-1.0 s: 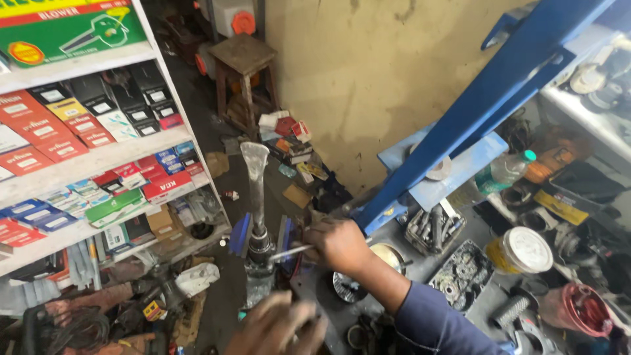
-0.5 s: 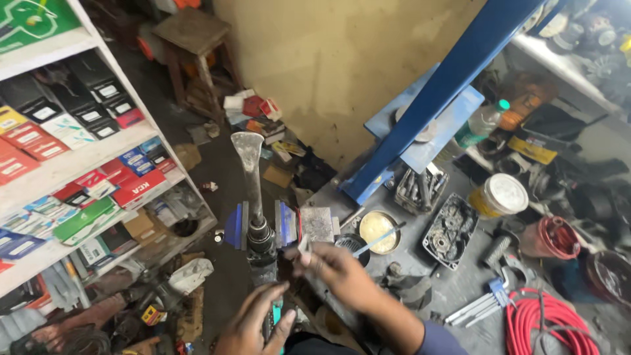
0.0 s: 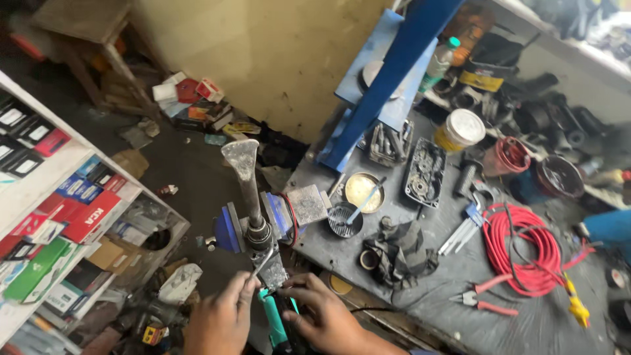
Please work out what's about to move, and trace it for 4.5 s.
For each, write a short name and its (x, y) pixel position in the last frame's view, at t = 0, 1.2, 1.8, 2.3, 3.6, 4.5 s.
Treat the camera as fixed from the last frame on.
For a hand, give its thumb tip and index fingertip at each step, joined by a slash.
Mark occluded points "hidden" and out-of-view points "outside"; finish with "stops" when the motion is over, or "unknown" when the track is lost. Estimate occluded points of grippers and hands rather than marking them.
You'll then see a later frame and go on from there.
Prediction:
silver hex key: (260, 265) (258, 252) (259, 254) (252, 258) (246, 272) (287, 262)
left hand: (251, 285)/(251, 276) (248, 263)/(245, 268) (255, 261)/(251, 281) (240, 266)/(246, 268) (220, 292)/(234, 277) (308, 258)/(299, 247)
right hand: (286, 318)/(280, 294) (281, 327)/(279, 307) (280, 328)/(278, 307) (261, 337)/(252, 316) (253, 260)/(239, 308) (288, 256)/(332, 257)

